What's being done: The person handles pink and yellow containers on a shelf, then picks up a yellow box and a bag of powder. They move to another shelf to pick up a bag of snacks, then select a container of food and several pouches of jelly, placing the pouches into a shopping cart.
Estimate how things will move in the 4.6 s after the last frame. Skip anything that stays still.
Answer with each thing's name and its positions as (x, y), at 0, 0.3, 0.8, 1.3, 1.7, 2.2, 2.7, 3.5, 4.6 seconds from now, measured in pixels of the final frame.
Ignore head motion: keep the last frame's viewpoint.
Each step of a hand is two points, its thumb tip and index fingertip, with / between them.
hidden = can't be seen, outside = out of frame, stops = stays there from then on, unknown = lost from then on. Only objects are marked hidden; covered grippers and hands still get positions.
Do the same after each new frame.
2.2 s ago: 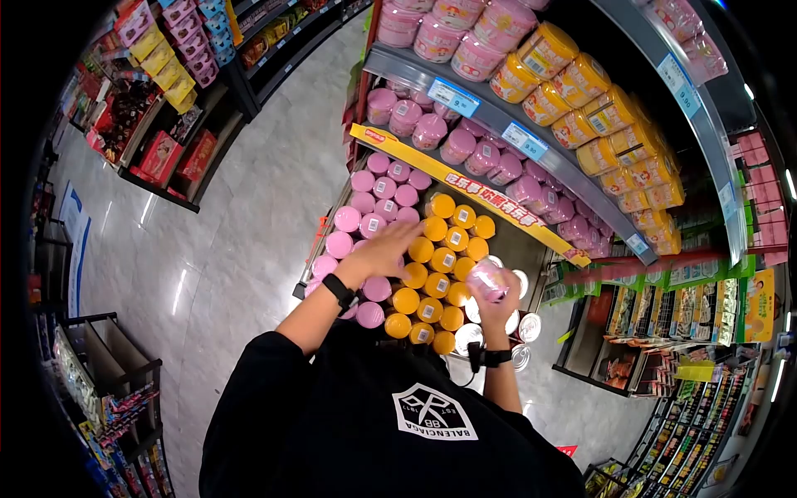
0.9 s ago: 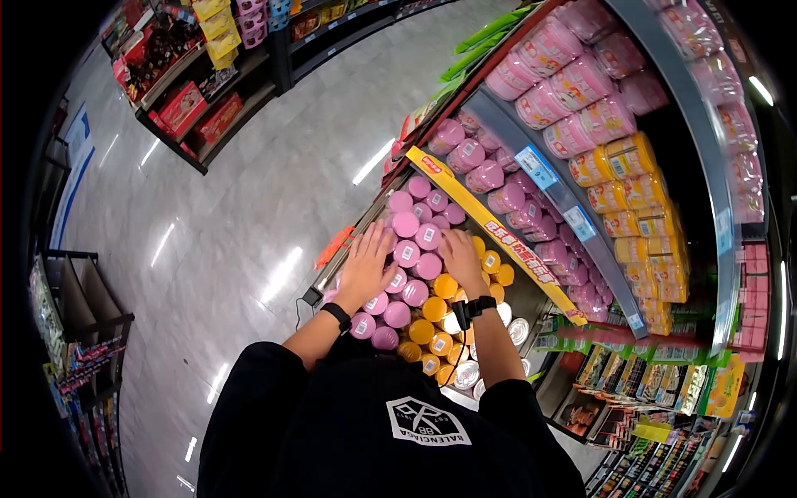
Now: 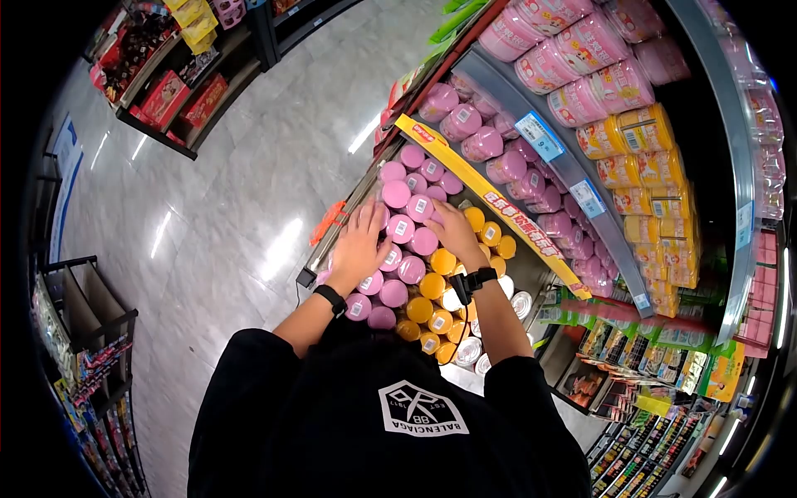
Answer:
three-pack of pink tubs: hidden hidden (501, 125) (496, 119) (459, 205) (436, 255) (435, 234) (440, 184) (420, 178)
left hand: (389, 239)/(379, 206) (389, 238)/(378, 206) (387, 237)/(377, 205) (387, 239)/(377, 206) (386, 240)/(376, 209) (395, 262)/(390, 232) (383, 246)/(381, 226) (382, 240)/(376, 214) (384, 239)/(378, 214)
right hand: (428, 221)/(433, 198) (427, 221)/(432, 198) (511, 130)/(526, 125) (495, 140)/(533, 131) (470, 241)/(495, 229) (425, 288)/(446, 268) (428, 259)/(446, 237) (426, 203)/(447, 176) (407, 188)/(419, 162)

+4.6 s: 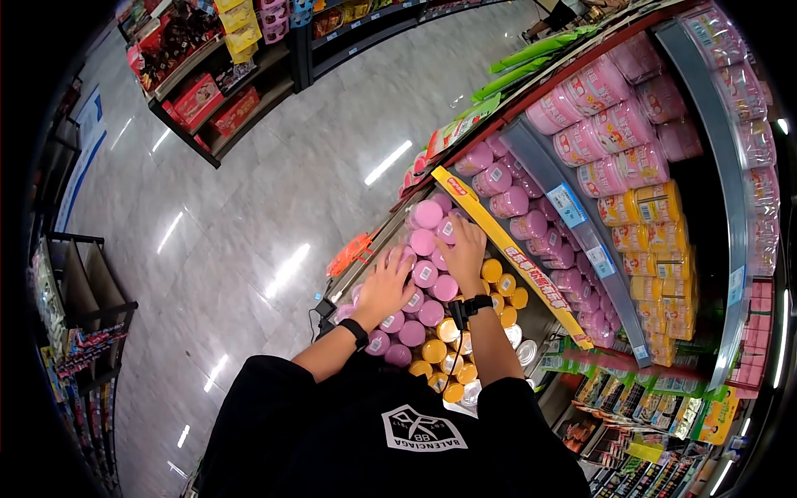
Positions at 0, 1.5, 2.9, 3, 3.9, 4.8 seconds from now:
three-pack of pink tubs: (447, 227) (461, 240) stops
left hand: (412, 283)/(409, 258) (414, 286)/(413, 259) (403, 267)/(408, 235) (372, 295)/(374, 260) (277, 412)/(272, 394) (193, 366)/(192, 358)
right hand: (438, 237)/(452, 214) (455, 347)/(478, 333) (462, 372)/(479, 364) (462, 373)/(479, 365) (437, 430)/(442, 425) (303, 410)/(309, 401)

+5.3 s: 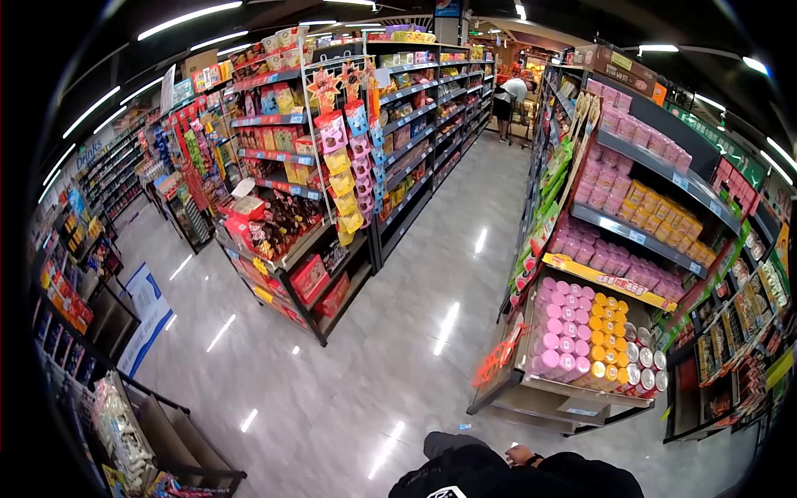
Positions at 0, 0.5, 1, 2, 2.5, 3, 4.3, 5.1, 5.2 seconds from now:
left hand: (370, 488)/(372, 492) (336, 438)/(338, 439) (318, 465)/(320, 468) (282, 493)/(292, 495) (269, 490)/(279, 491) outside outside outside outside
right hand: (504, 452)/(504, 455) (435, 366)/(434, 369) (392, 356)/(395, 360) (248, 388)/(252, 389) (195, 414)/(199, 413) (207, 467)/(212, 467) unknown

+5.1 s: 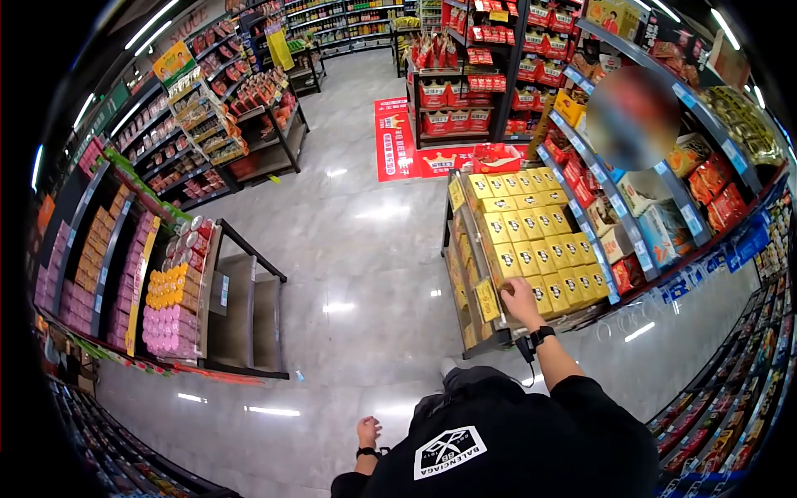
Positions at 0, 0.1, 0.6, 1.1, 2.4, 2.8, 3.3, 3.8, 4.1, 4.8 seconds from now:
yellow snack box: (493, 220) (493, 220) (493, 220) (493, 220) (472, 208) (471, 178) (481, 157) (488, 152) (488, 151) (495, 127)
left hand: (375, 419)/(373, 416) (373, 417)/(372, 414) (343, 325)/(342, 325) (357, 249)/(359, 249) (454, 165)/(457, 167) (468, 131)/(476, 137) (481, 117)/(490, 123) (474, 120)/(492, 113) (477, 117)/(494, 113) (495, 116)/(502, 132)
right hand: (505, 290)/(506, 283) (500, 279)/(504, 267) (488, 232)/(501, 223) (490, 217)/(504, 217) (474, 187)/(490, 183) (478, 132)/(493, 141) (492, 124)/(504, 134) (487, 122)/(503, 130) (488, 124)/(504, 132) (460, 92)/(475, 93)

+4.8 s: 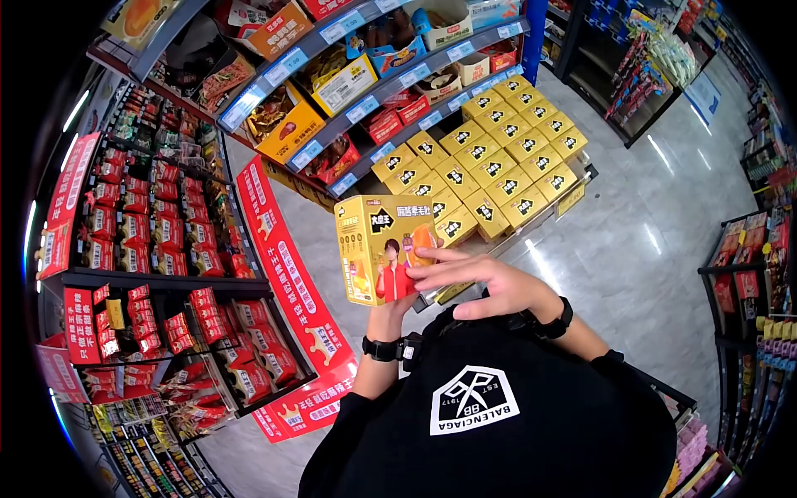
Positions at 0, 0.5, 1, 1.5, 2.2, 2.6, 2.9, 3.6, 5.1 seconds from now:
yellow snack box: (386, 249) (434, 239) (470, 276) (464, 258) (466, 250) (466, 250) (466, 250) (466, 250) hidden
left hand: (378, 250)/(403, 232) (410, 238)/(407, 223) (466, 296)/(451, 266) (426, 335)/(412, 319) (420, 350)/(409, 333) (398, 338)/(387, 322) (445, 324)/(438, 305) (579, 318)/(577, 301) (649, 174)/(641, 168)
right hand: (458, 319)/(423, 288) (477, 246)/(476, 193) (480, 280)/(470, 258) (477, 254)/(456, 245) (495, 271)/(492, 247) (556, 331)/(560, 325) (570, 326)/(572, 320) (613, 359)/(609, 358) (681, 274)/(678, 275)

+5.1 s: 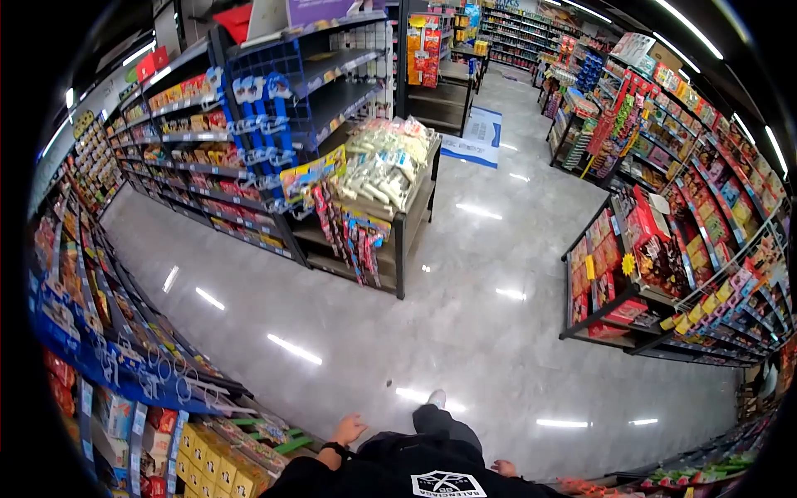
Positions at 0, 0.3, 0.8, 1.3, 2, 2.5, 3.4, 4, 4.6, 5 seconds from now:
white and blue bag of soy milk powder: (386, 190) (386, 190) (386, 190) (386, 190) (386, 190) (399, 191) (385, 131) (388, 127) stops
left hand: (367, 425)/(360, 414) (372, 389)/(367, 386) (406, 288)/(401, 286) (426, 206)/(423, 204) (423, 165)/(405, 166) (409, 165)/(401, 170) (409, 95)/(407, 99) (418, 85)/(411, 89) (413, 88)/(406, 94) (402, 90)/(400, 93)
right hand: (495, 457)/(494, 455) (515, 361)/(513, 360) (510, 365)/(508, 360) (515, 264)/(516, 266) (477, 173)/(476, 173) (418, 165)/(409, 162) (418, 93)/(406, 96) (416, 84)/(406, 90) (412, 80)/(408, 84) (422, 71)/(410, 73)

